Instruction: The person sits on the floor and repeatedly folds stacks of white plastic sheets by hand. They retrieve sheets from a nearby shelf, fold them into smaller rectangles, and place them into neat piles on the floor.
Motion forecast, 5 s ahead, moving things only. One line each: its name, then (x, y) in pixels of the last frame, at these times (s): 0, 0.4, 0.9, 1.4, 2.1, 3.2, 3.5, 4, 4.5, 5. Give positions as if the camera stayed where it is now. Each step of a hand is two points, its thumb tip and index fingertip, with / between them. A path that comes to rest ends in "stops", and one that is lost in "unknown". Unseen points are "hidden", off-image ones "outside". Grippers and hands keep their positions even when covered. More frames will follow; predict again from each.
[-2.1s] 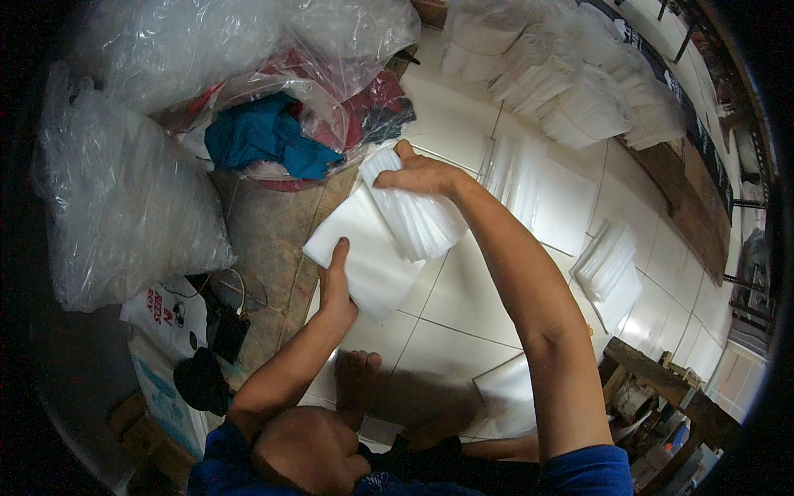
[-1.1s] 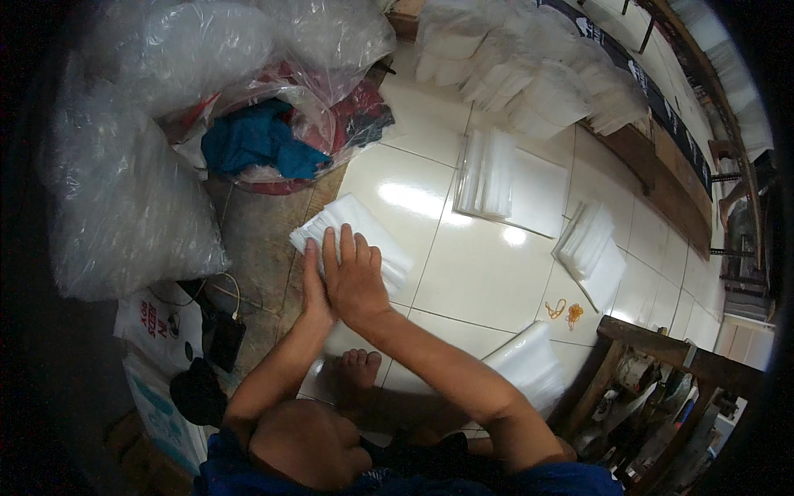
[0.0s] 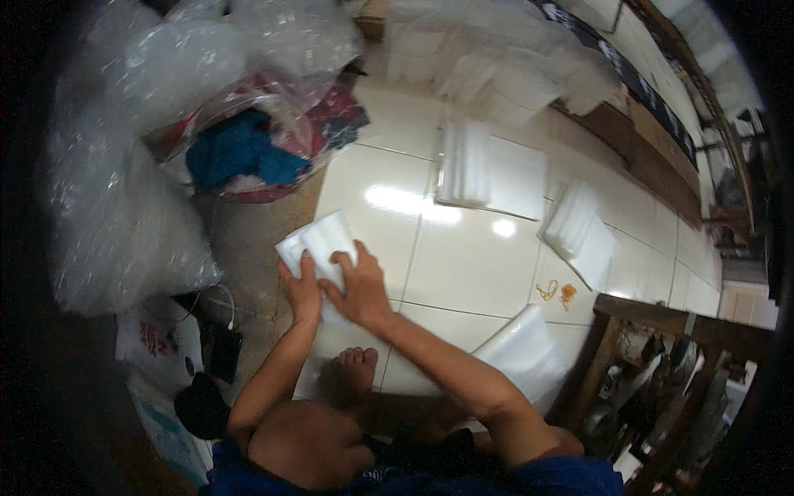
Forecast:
stack of white plastic sheets: (323, 254) (333, 262) (330, 276) (345, 327) (408, 277) (501, 250) (463, 272) (453, 271) (418, 251) (420, 249)
left hand: (303, 254)/(287, 252) (301, 262)/(305, 254) (323, 268)/(312, 247) (396, 399)/(407, 372) (418, 337)/(430, 288) (414, 430)/(433, 424) (407, 444)/(430, 433) (409, 447)/(424, 421) (411, 278)/(420, 255) (406, 281)/(413, 254)
right hand: (325, 282)/(336, 255) (315, 295)/(320, 264) (341, 303)/(356, 261) (324, 364)/(371, 301) (384, 327)/(460, 267) (367, 246)/(420, 161) (410, 240)/(451, 179) (410, 242)/(447, 189) (564, 295)/(560, 301) (549, 295)/(545, 297)

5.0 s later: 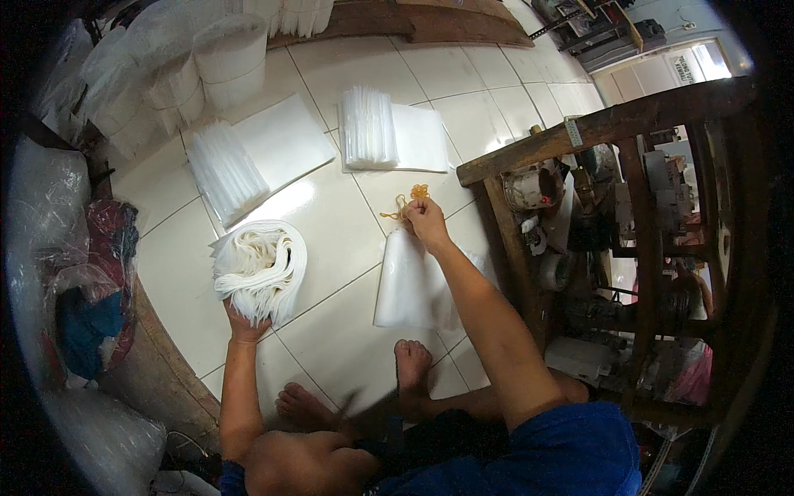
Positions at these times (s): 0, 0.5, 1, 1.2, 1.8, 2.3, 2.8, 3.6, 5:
stack of white plastic sheets: (261, 270) (253, 258) (258, 256) (257, 255) (276, 263) (284, 285) (277, 335) (262, 353) (288, 353)
orange rubber band: (392, 216) (390, 205) (341, 260) (328, 261) hidden hidden (313, 327) hidden hidden
left hand: (274, 305)/(258, 279) (270, 294)/(252, 270) (279, 294)/(252, 262) (274, 291)/(248, 263) (283, 300)/(257, 254) (289, 322)/(278, 284) (264, 361)/(268, 323) (247, 382)/(253, 343) (264, 403)/(265, 348)
right hand: (406, 207)/(404, 211) (391, 191)/(403, 195) (340, 253)/(351, 256) (340, 248)/(330, 256) (333, 294)/(299, 216) (331, 322)/(277, 254) (331, 387)/(290, 282) (292, 400)/(270, 311) (224, 330)/(230, 303)

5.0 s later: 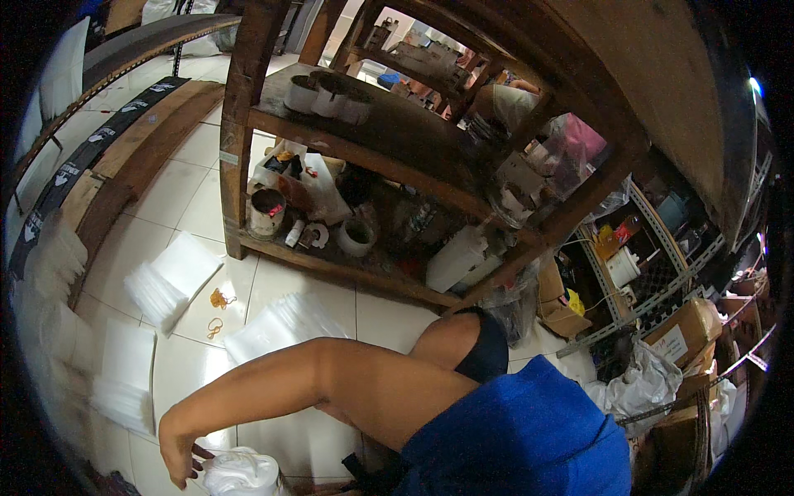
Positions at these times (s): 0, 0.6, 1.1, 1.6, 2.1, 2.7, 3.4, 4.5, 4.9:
stack of white plastic sheets: (242, 475) (241, 479) (249, 465) (218, 477) (252, 448) (256, 452) (248, 433) (194, 416) (193, 416)
orange rubber band: hidden (253, 487) (246, 486) (237, 484) (274, 473) (274, 477) (276, 467) hidden hidden
left hand: outside/(234, 483) outside/(230, 483) outside/(216, 479) outside/(188, 478) (243, 489)/(227, 435) (255, 495)/(212, 414) (231, 477)/(202, 446) (220, 443)/(202, 440) (216, 442)/(204, 440)
right hand: (194, 490)/(194, 474) (292, 481)/(299, 478) outside (258, 460)/(248, 460) (242, 442)/(222, 438) (214, 451)/(203, 455) (224, 402)/(225, 410) (203, 446)/(165, 422) (194, 437)/(166, 415)

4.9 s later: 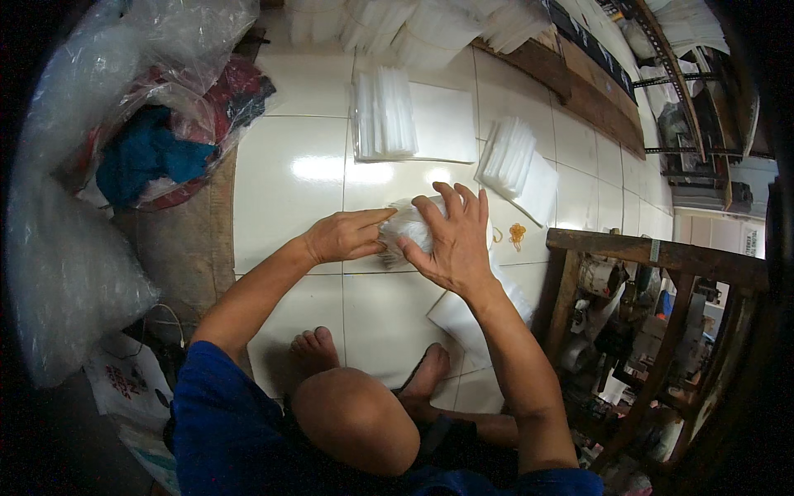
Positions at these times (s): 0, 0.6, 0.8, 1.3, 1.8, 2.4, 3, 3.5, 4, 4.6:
stack of white plastic sheets: (419, 232) (424, 233) (412, 237) (432, 227) (434, 228) (435, 235) (445, 224) (434, 230) (447, 228) (447, 228)
left hand: (377, 249)/(377, 235) (380, 258)/(381, 237) (390, 276)/(381, 220) (410, 254)/(413, 202) (410, 265)/(411, 194) (402, 261)/(410, 201) (417, 257)/(418, 196) (412, 260)/(415, 204) (418, 257)/(425, 197) (419, 258)/(419, 200)
right hand: (403, 241)/(421, 202) (404, 239)/(423, 200) (394, 249)/(416, 194) (411, 238)/(435, 173) (427, 212)/(467, 157) (520, 206)/(564, 132) (453, 210)/(488, 166) (422, 207)/(459, 157) (460, 193)/(487, 160) (533, 218)/(514, 207)

